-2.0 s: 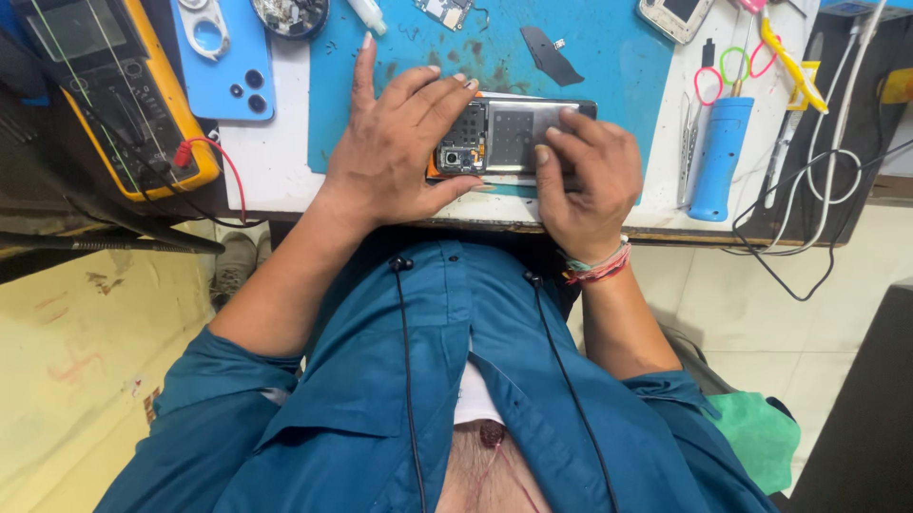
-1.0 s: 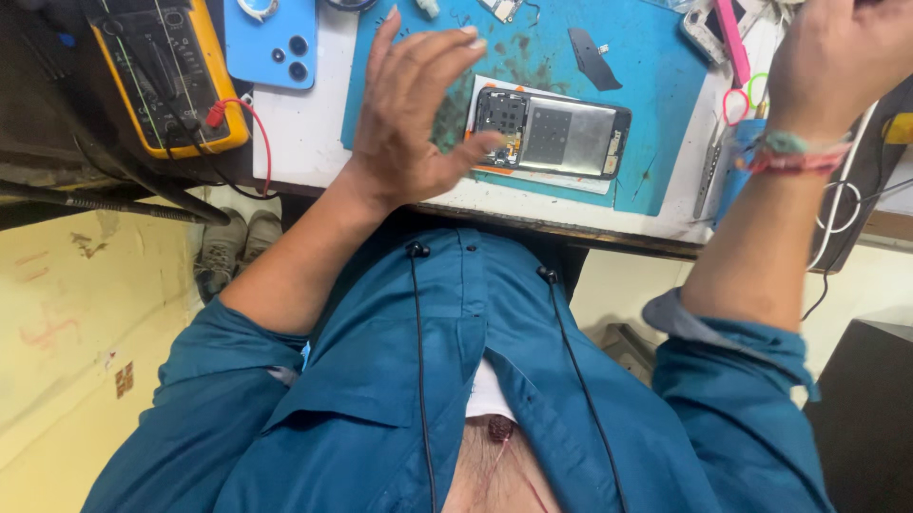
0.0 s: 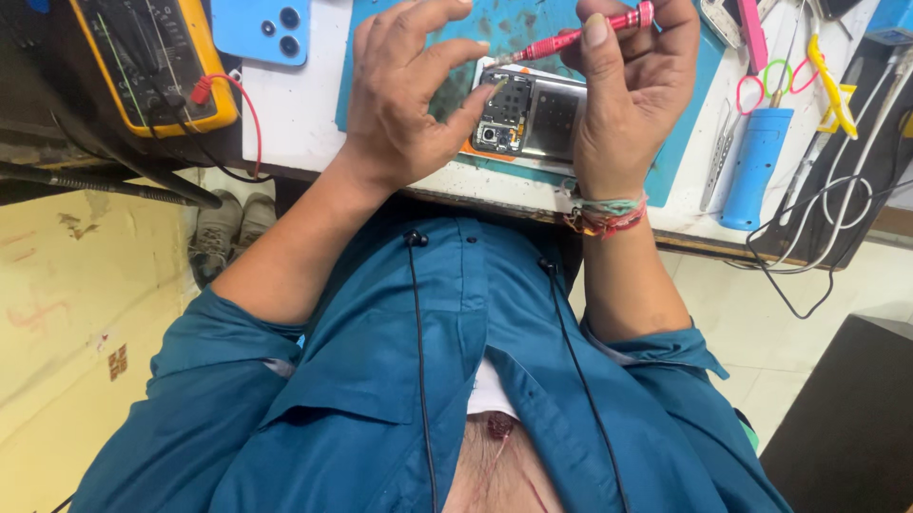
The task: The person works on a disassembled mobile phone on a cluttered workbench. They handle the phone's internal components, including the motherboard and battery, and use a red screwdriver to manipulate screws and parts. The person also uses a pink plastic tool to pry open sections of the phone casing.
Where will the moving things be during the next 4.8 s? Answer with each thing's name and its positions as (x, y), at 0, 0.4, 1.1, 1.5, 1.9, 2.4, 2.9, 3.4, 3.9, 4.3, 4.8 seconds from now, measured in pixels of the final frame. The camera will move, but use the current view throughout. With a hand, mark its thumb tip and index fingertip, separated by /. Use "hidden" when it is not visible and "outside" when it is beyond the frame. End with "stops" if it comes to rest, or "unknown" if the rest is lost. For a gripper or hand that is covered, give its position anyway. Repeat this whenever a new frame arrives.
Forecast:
disassembled smartphone: (548, 118) (548, 118) (548, 115) (549, 116) (555, 110) (557, 116) (553, 118) (573, 115) stops
red precision screwdriver: (573, 37) (570, 51) (599, 63) (581, 67) (579, 48) (589, 59) (556, 78) (517, 49) (478, 20) (564, 30) (555, 61)
left hand: (479, 91)/(475, 50) (476, 86)/(475, 71) (504, 164)/(508, 32) (505, 167)/(511, 33) (505, 163)/(514, 29) (508, 170)/(516, 38) (512, 166)/(525, 51) (419, 107)/outside (358, 47)/(385, 8) (481, 77)/(471, 48) (469, 82)/(470, 73)
right hand: (597, 25)/outside (584, 45)/(632, 12) (602, 69)/(644, 9) (579, 65)/(605, 16) (572, 60)/(606, 49) (577, 79)/(619, 66) (566, 63)/(621, 52) (578, 10)/(577, 1) (476, 28)/(488, 9) (590, 21)/(597, 8) (542, 65)/(595, 0)

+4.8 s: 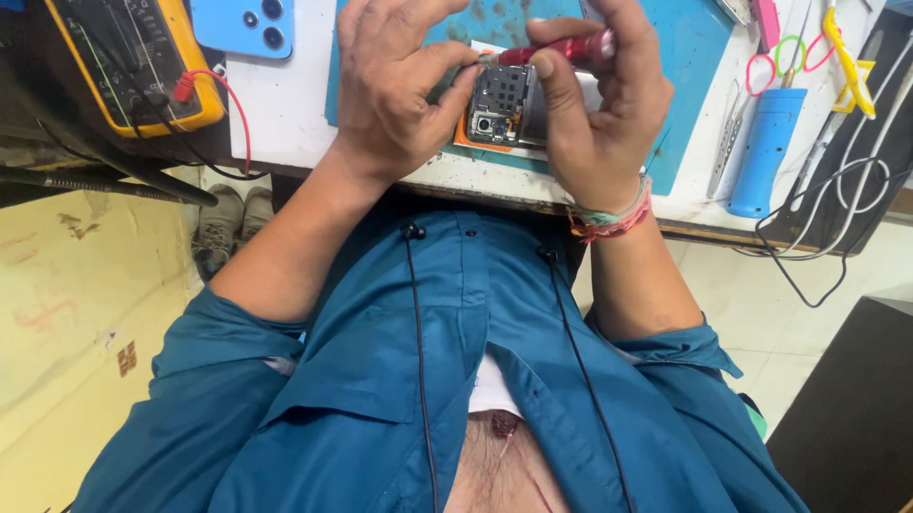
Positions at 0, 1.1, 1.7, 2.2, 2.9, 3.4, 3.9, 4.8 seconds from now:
disassembled smartphone: (536, 108) (541, 96) (538, 97) (544, 90) (537, 90) (550, 104) (532, 96) (532, 96)
red precision screwdriver: (553, 51) (572, 103) (554, 109) hidden hidden hidden hidden (537, 10)
left hand: (464, 74)/(465, 64) (504, 143)/(501, 13) (504, 142)/(501, 14) (505, 134)/(505, 10) (502, 140)/(504, 10) (504, 144)/(506, 14) (337, 17)/outside (461, 64)/(462, 21)
right hand: (540, 55)/outside (566, 110)/(596, 66) (547, 111)/(571, 74) (530, 124)/(575, 124) stops

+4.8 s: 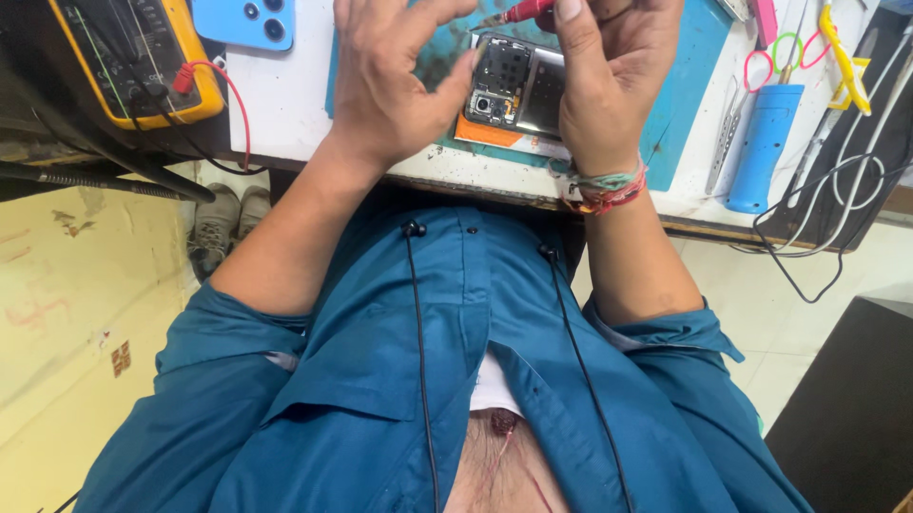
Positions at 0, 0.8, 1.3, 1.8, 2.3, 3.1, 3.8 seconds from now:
red precision screwdriver: (536, 6) (542, 8) (527, 9) (532, 11) (537, 10) (550, 20) (547, 20)
left hand: (461, 61)/(461, 17) (452, 40)/(452, 21) (457, 42)/(454, 26) (458, 44)/(457, 28) (459, 45)/(462, 19) (464, 50)/(464, 33) (477, 57)/(468, 42)
right hand: outside outside (553, 4)/outside (522, 18)/outside (531, 9)/outside (543, 34)/outside (550, 24)/outside

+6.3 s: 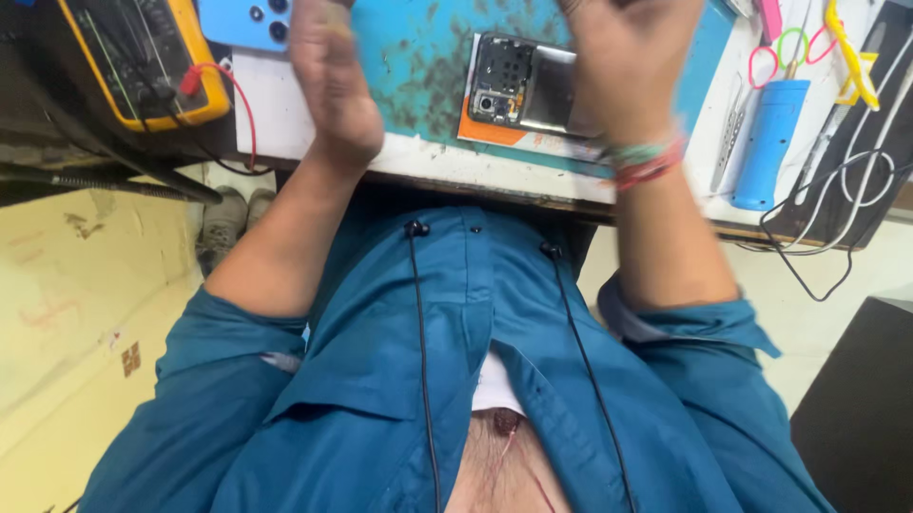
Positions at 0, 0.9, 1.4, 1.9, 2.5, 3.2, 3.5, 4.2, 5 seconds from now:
red precision screwdriver: hidden (530, 2) (544, 7) (557, 15) (585, 4) hidden hidden (510, 14) (481, 36)
left hand: (352, 29)/outside (459, 68)/(455, 21) (465, 49)/(460, 34) (469, 45)/(465, 27) (467, 39)/(468, 16) (381, 44)/outside (414, 41)/outside (422, 46)/(418, 32) (432, 54)/(426, 45)
right hand: outside outside outside (554, 20)/outside (585, 8)/outside outside unknown

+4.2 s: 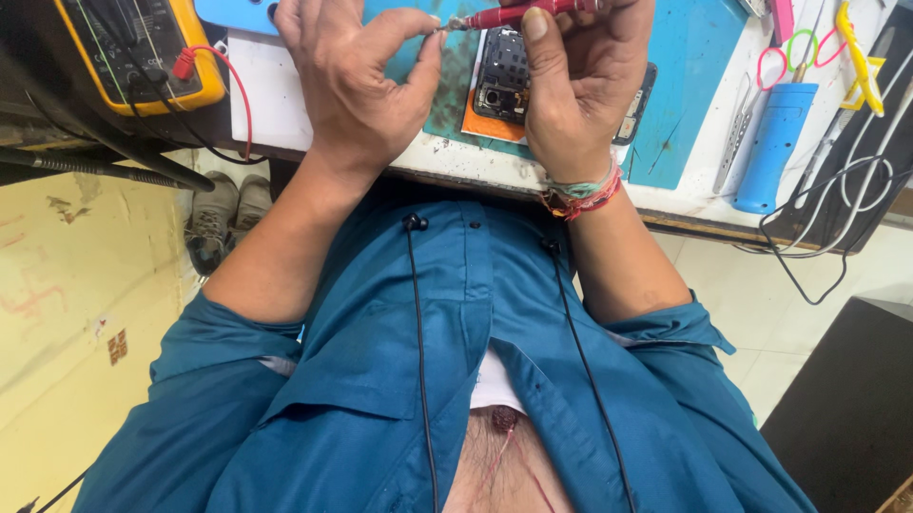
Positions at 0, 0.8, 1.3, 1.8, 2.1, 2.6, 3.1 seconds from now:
disassembled smartphone: (564, 86) (564, 86) (564, 86) (566, 96) (542, 93) stops
red precision screwdriver: (522, 13) (495, 36) (716, 45) (711, 91) (689, 78) (680, 75) (673, 75)
left hand: (431, 43)/(428, 29) (441, 52)/(436, 43) (501, 126)/(486, 19) (526, 154)/(542, 59) (544, 190)/(586, 84) stops
right hand: (531, 18)/outside (496, 36)/(514, 5) (715, 50)/(800, 11) (714, 95)/(782, 64) (685, 84)/(746, 50) (676, 80)/(731, 43) (670, 82)/(698, 82)

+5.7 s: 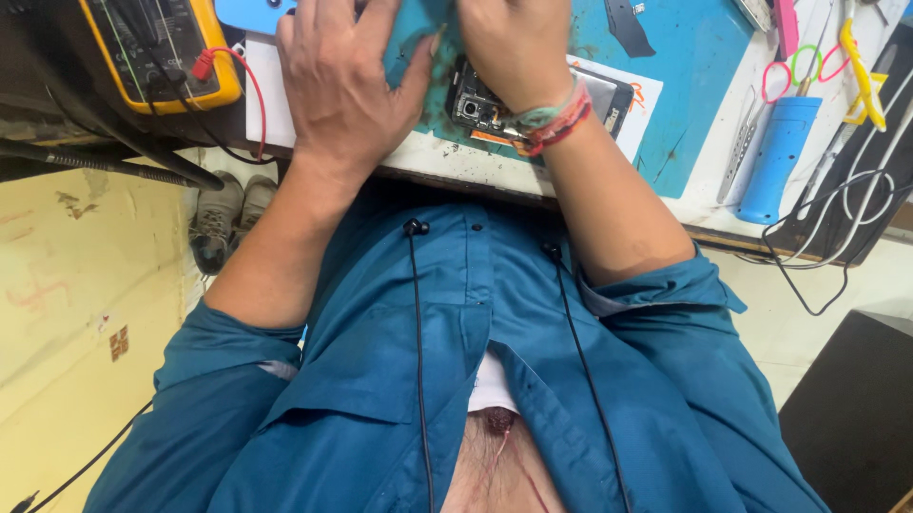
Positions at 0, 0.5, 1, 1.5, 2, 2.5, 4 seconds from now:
red precision screwdriver: hidden hidden hidden (508, 20) (524, 30) (518, 36) (688, 135)

